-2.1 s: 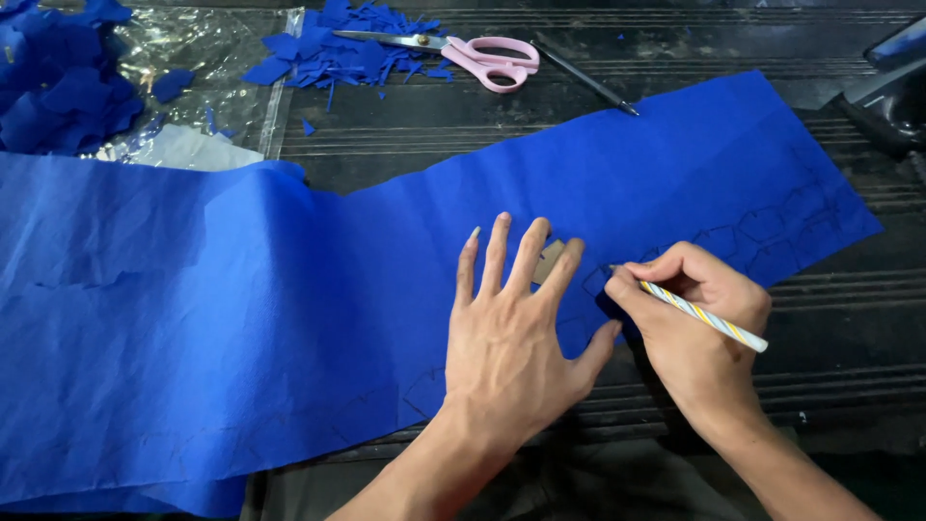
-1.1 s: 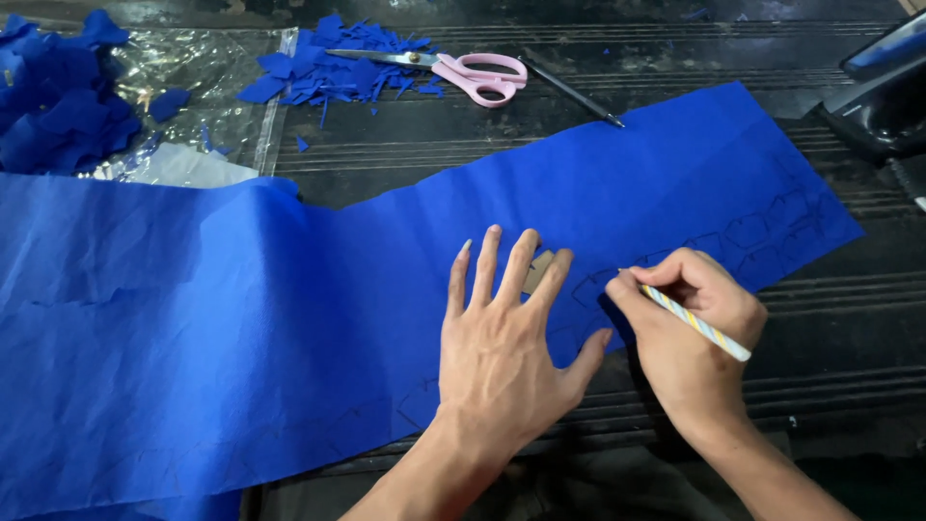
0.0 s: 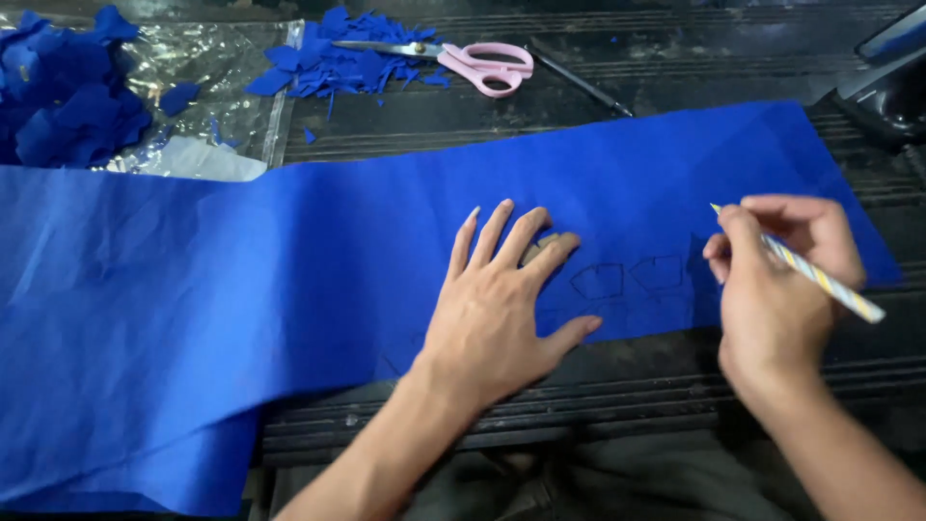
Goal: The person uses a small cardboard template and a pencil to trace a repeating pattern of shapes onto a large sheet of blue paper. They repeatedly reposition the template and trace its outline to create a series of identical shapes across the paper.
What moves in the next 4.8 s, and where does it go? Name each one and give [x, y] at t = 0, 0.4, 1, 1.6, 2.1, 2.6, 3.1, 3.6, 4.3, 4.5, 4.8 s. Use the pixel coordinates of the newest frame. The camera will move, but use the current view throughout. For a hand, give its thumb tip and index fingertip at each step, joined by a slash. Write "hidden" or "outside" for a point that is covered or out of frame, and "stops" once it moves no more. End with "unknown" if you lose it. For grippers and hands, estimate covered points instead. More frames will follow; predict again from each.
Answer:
large blue paper sheet: [412, 253] [416, 237] [403, 235] [403, 235] [409, 229] [410, 211] stops
small cardboard template: [541, 252] [542, 250] [542, 256] [538, 270] [551, 265] [553, 240] [556, 232] [551, 263] [551, 236] [552, 240] [551, 246]
yellow and white striped pencil: [799, 263] [759, 211] [709, 214] [643, 255] [642, 256] [637, 227] [637, 219] [637, 248] [635, 229] stops
left hand: [597, 322]/[576, 242] [594, 321]/[575, 236] [530, 269]/[539, 254] [526, 267]/[537, 256] [540, 262]/[550, 251] [543, 241]/[550, 224] [539, 229]/[542, 223] [536, 254]/[541, 247] [522, 233]/[534, 225] [520, 236]/[533, 225] [521, 241]/[533, 233]
right hand: [721, 208]/[744, 210] [681, 182]/[697, 178] [651, 173]/[641, 208] [576, 242]/[568, 231] [569, 265]/[566, 242] [566, 239]/[566, 210] [564, 229]/[565, 207] [560, 257]/[563, 234] [569, 234]/[571, 217] [568, 237]/[570, 218] [567, 242]/[567, 228]

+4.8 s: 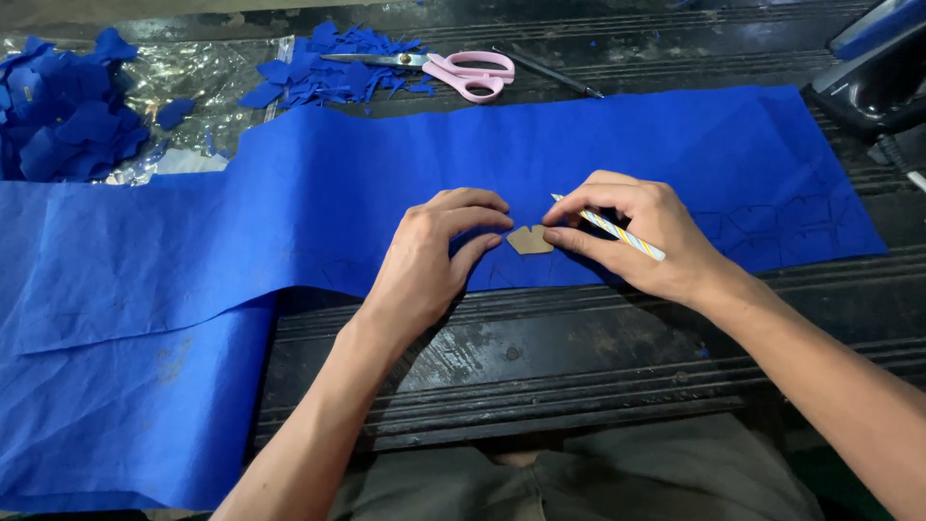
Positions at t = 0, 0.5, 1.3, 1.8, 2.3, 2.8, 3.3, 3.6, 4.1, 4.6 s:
yellow and white striped pencil: [609, 227] [605, 227] [611, 236] [612, 235] [640, 212] [617, 235] [618, 235] [616, 236] [617, 235] [643, 221]
left hand: [501, 236]/[513, 228] [519, 240]/[516, 226] [518, 236]/[520, 231] [517, 231]/[522, 224] [518, 232]/[522, 225] [518, 231]/[523, 226] [532, 242]/[526, 232] stops
right hand: [546, 236]/[545, 223] [545, 218]/[545, 209] [546, 230]/[549, 217] [548, 231]/[550, 218] [582, 187]/[578, 186] [556, 226]/[556, 215] [553, 230]/[555, 218] [554, 230]/[555, 219] [553, 227]/[555, 218] [566, 224]/[584, 244]

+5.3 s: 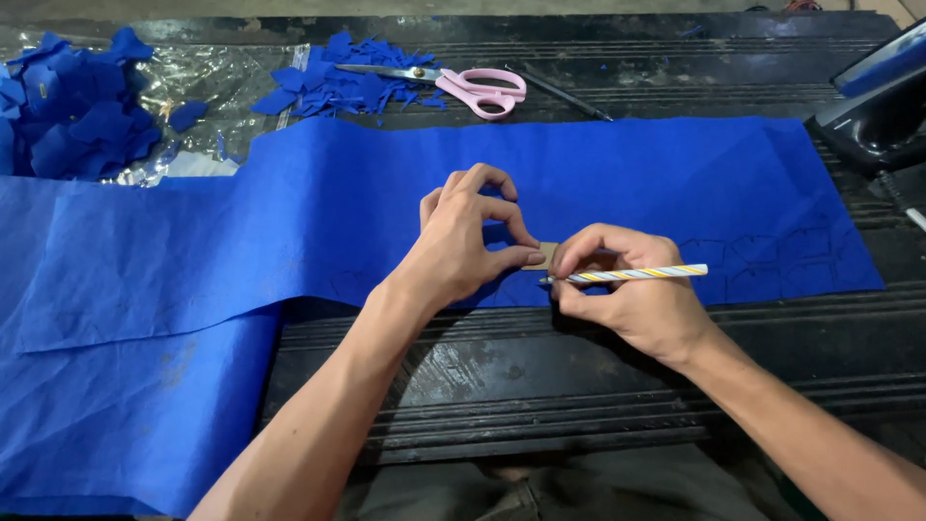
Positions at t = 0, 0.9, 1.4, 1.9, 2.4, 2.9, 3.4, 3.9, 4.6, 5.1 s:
yellow and white striped pencil: [625, 275] [603, 270] [606, 270] [616, 274] [603, 274] [626, 272] [629, 274] [630, 274] [626, 279] [682, 223]
left hand: [535, 260]/[527, 249] [535, 260]/[527, 246] [536, 260]/[528, 246] [535, 259]/[529, 247] [537, 260]/[529, 248] [536, 260]/[531, 246] [537, 260]/[531, 247] [540, 262]/[532, 248] [542, 260]/[533, 248] [545, 263]/[551, 259]
right hand: [544, 293]/[561, 269] [527, 275]/[549, 268] [532, 278]/[554, 271] [539, 276]/[561, 273] [533, 278]/[549, 274] [549, 275]/[569, 272] [552, 275]/[568, 273] [549, 274]/[569, 274] [546, 278]/[565, 277] [600, 223]/[615, 224]

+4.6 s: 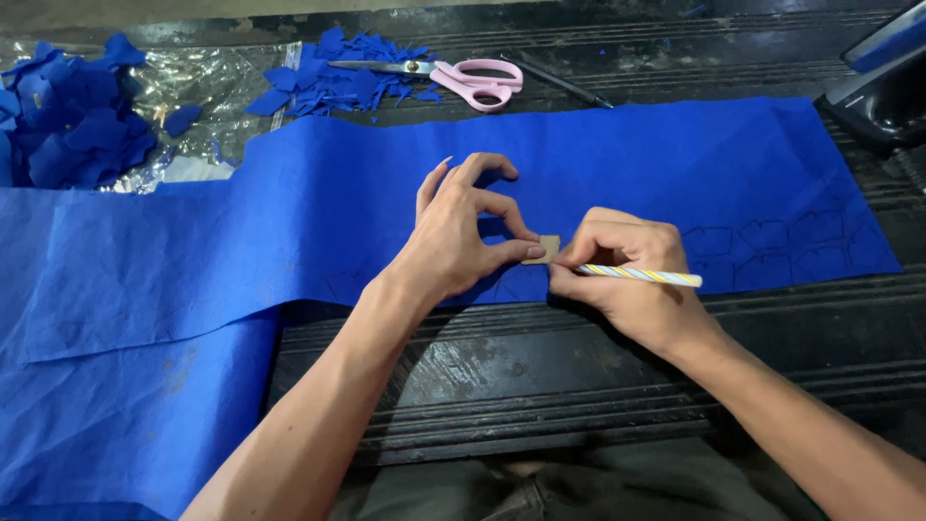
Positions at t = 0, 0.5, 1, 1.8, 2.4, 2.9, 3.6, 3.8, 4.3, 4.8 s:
yellow and white striped pencil: [628, 272] [685, 212] [645, 203] [632, 214] [637, 206] [643, 232] [646, 245] [646, 258] [646, 243] [670, 199]
left hand: [541, 254]/[532, 241] [544, 257]/[550, 253] [550, 262]/[547, 264] stops
right hand: [545, 272]/[564, 271] [601, 214]/[615, 215] [584, 243]/[580, 222] [566, 252]/[581, 237] [565, 237]/[583, 223] [564, 252]/[583, 234] [561, 254]/[585, 250] [557, 268]/[582, 261] [568, 242]/[591, 240] [600, 173]/[601, 192]

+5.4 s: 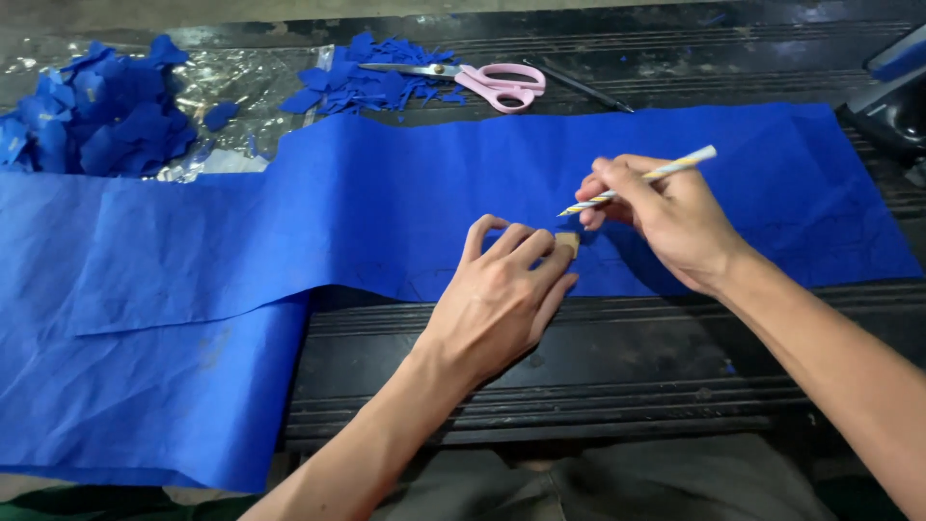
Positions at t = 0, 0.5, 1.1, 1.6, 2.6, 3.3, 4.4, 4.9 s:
yellow and white striped pencil: [638, 181] [625, 192] [625, 202] [628, 203] [639, 187] [635, 170] [596, 172] [595, 173]
left hand: [575, 276]/[565, 261] [571, 271]/[563, 266] [563, 273]/[567, 257] [564, 273]/[567, 260] [559, 277]/[566, 258] stops
right hand: [596, 163]/[584, 197] [567, 234]/[576, 213] [557, 231]/[576, 213] [555, 236]/[577, 220] [603, 151]/[576, 164] [587, 158]/[568, 191] [556, 227]/[562, 211] [565, 228]/[559, 216]

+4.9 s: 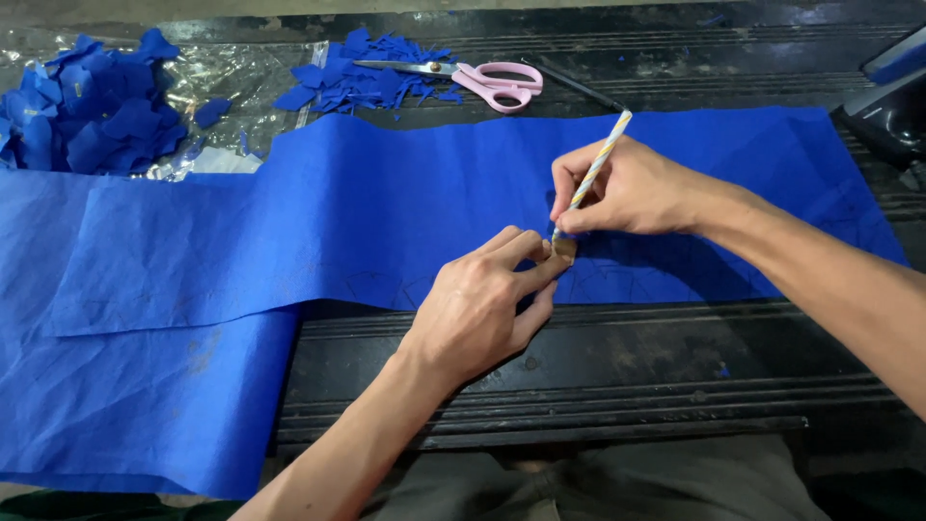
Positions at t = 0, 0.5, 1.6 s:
yellow and white striped pencil: [592, 174] [596, 176] [620, 192]
right hand: [562, 229]/[555, 217] [563, 235]/[557, 221] [566, 228]/[576, 224]

